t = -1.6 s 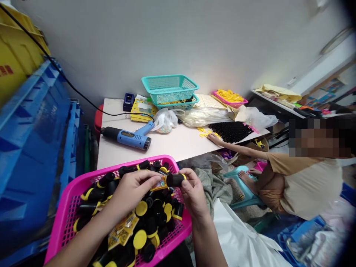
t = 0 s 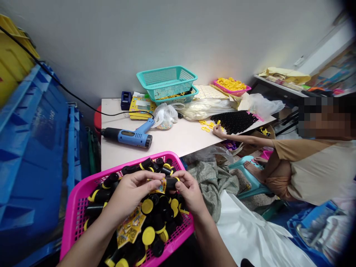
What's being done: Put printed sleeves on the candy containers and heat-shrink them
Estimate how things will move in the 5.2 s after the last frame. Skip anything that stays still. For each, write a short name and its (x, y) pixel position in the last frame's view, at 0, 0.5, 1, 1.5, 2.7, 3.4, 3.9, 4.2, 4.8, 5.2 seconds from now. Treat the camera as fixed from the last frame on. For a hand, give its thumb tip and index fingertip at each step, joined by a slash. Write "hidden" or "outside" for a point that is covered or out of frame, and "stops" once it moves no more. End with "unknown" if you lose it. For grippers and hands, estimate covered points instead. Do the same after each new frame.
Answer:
black candy container with yellow lid: (172, 183) (171, 188) (165, 187) (150, 190) hidden hidden hidden hidden hidden (91, 215)
yellow printed sleeve: (160, 186) (161, 188) (161, 188) (146, 193) hidden hidden hidden hidden hidden (91, 215)
black candy container with yellow lid: hidden hidden hidden hidden (176, 183) (160, 196) (155, 200) (164, 197) (169, 194) (168, 193)
yellow printed sleeve: hidden hidden hidden hidden (129, 212) (129, 213) (133, 205) (143, 197) (150, 192) (150, 202)
left hand: (163, 180)/(162, 178) (162, 185)/(163, 186) (166, 191)/(167, 179) (155, 195)/(153, 179) (131, 196)/(132, 197) (131, 201)/(130, 206) (125, 196)/(124, 189) (144, 201)/(143, 185) (139, 201)/(141, 193) (147, 209)/(153, 180)
right hand: (175, 183)/(172, 179) (169, 188)/(170, 182) (177, 184)/(166, 175) (164, 185)/(155, 175) (172, 188)/(171, 176) (144, 203)/(144, 193) (141, 206)/(146, 206) (148, 197)/(151, 212) (150, 195)/(154, 202) (150, 203)/(148, 200)

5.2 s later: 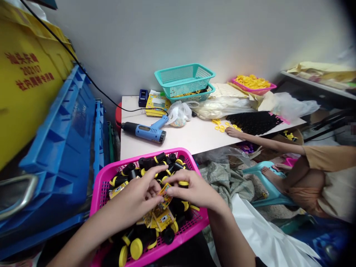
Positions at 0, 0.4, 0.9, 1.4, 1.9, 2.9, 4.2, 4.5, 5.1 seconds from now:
black candy container with yellow lid: (181, 185) (181, 182) (182, 181) (178, 179) (173, 182) (128, 175) (117, 179) stops
yellow printed sleeve: (165, 191) (161, 179) (163, 181) (163, 184) (167, 182) (123, 175) (114, 180) stops
yellow printed sleeve: hidden hidden hidden hidden hidden hidden (166, 209) (165, 192) (169, 188)
left hand: (162, 196)/(168, 171) (164, 183)/(160, 166) (164, 181)/(160, 176) (162, 182)/(166, 178) (170, 185)/(172, 174) (136, 174)/(136, 169) (116, 178)/(118, 168) (160, 193)/(159, 178) (168, 189)/(164, 174)
right hand: (165, 191)/(163, 188) (167, 179)/(170, 185) (168, 175)/(172, 184) (184, 183)/(180, 172) (174, 192)/(177, 177) (199, 161)/(187, 159) (166, 208)/(165, 210) (168, 196)/(165, 177) (177, 191)/(171, 196)

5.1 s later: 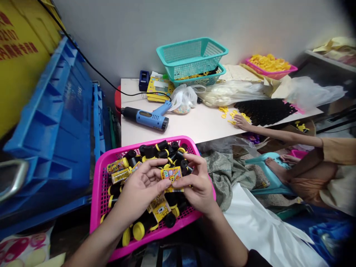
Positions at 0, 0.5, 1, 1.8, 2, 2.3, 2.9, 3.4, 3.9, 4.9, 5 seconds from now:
black candy container with yellow lid: hidden hidden hidden hidden (179, 162) (183, 165) (186, 167) (176, 173) (170, 182) (136, 165) (136, 165)
yellow printed sleeve: (172, 177) (173, 173) (170, 174) (151, 155) (157, 162) (160, 168) (165, 173) (163, 175) (166, 181) (139, 163) (139, 163)
left hand: (171, 179)/(166, 162) (169, 177)/(169, 152) (173, 181)/(164, 150) (157, 152)/(147, 150) (157, 161)/(154, 156) (157, 166)/(159, 166) (162, 171)/(168, 168) (170, 176)/(170, 165) (178, 186)/(178, 173) (133, 171)/(138, 168) (151, 180)/(155, 170)
right hand: (180, 180)/(174, 185) (170, 177)/(169, 155) (168, 171)/(172, 156) (183, 164)/(178, 155) (174, 167)/(176, 156) (179, 166)/(175, 160) (192, 171)/(189, 155) (174, 182)/(176, 166) (177, 176)/(168, 167) (173, 184)/(165, 183) (176, 192)/(166, 194)

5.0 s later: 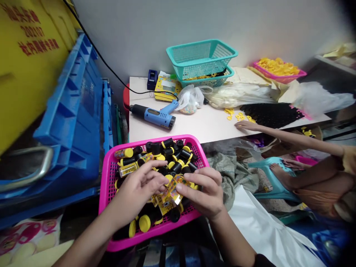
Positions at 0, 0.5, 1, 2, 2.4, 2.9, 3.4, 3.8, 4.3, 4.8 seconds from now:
black candy container with yellow lid: hidden hidden hidden (185, 157) (183, 169) (177, 169) (180, 172) (180, 176) (172, 178) hidden
yellow printed sleeve: (170, 187) (167, 181) (178, 164) (164, 161) (167, 166) (172, 170) (176, 173) (176, 176) (168, 179) hidden
left hand: (164, 173)/(166, 165) (174, 186)/(173, 163) (176, 163)/(167, 152) (163, 159)/(161, 156) (165, 162)/(164, 158) (175, 175)/(177, 163) (178, 180)/(183, 166) (181, 182)/(186, 172) (172, 184)/(172, 174) (135, 183)/(136, 179)
right hand: (187, 186)/(178, 187) (193, 178)/(192, 183) (185, 169)/(184, 149) (184, 163)/(184, 149) (187, 168)/(184, 161) (178, 180)/(183, 161) (194, 171)/(174, 159) (193, 179)/(175, 163) (187, 170)/(169, 160) (178, 188)/(175, 189)

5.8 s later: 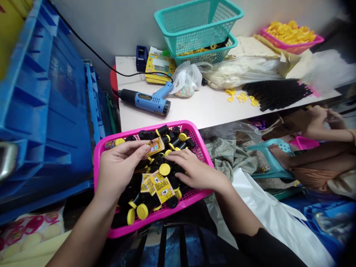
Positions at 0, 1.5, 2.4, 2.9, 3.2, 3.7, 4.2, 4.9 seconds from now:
black candy container with yellow lid: (173, 159) (177, 159) (165, 174) (141, 177) (141, 182) stops
yellow printed sleeve: (155, 146) (163, 161) (160, 175) (142, 176) (143, 180) stops
yellow printed sleeve: hidden hidden hidden hidden (157, 172) (162, 178) (150, 173) (149, 154)
yellow printed sleeve: hidden hidden hidden hidden hidden (168, 171) (169, 164) (165, 182)
left hand: (151, 144)/(149, 142) (159, 158)/(161, 155) (172, 181)/(173, 169) (131, 198)/(138, 181) (133, 186)/(137, 184) (160, 174)/(154, 160) (149, 169)/(142, 151) (153, 154)/(143, 150)
right hand: (175, 174)/(163, 159) (180, 158)/(177, 152) (175, 179)/(164, 161) (153, 176)/(164, 170) (164, 167)/(160, 163) (182, 176)/(169, 167) (166, 160)/(167, 151) (178, 160)/(173, 155)

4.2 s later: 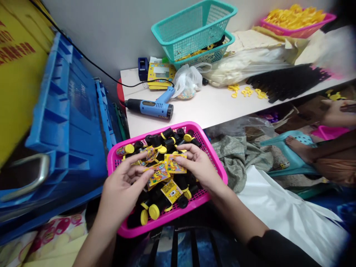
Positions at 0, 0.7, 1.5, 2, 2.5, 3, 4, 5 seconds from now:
black candy container with yellow lid: hidden (193, 157) (190, 159) (180, 167) (173, 175) (178, 160) (189, 142) (189, 142)
yellow printed sleeve: (157, 174) (156, 155) (165, 170) (169, 170) (167, 176) (174, 160) (192, 144) (192, 144)
yellow printed sleeve: (175, 164) (171, 180) (171, 180) (171, 180) (171, 180) (171, 180) (162, 166) (151, 160)
left hand: (156, 170)/(149, 153) (159, 155)/(150, 152) (165, 166)/(165, 163) (171, 170)/(171, 162) (180, 179)/(179, 167) (172, 167)/(162, 145) (163, 158)/(154, 147) (152, 158)/(142, 145)
right hand: (172, 161)/(173, 152) (183, 160)/(178, 156) (185, 166)/(180, 150) (176, 179)/(179, 161) (185, 169)/(163, 162) (177, 171)/(176, 153) (172, 167)/(176, 176) (172, 168)/(166, 161)

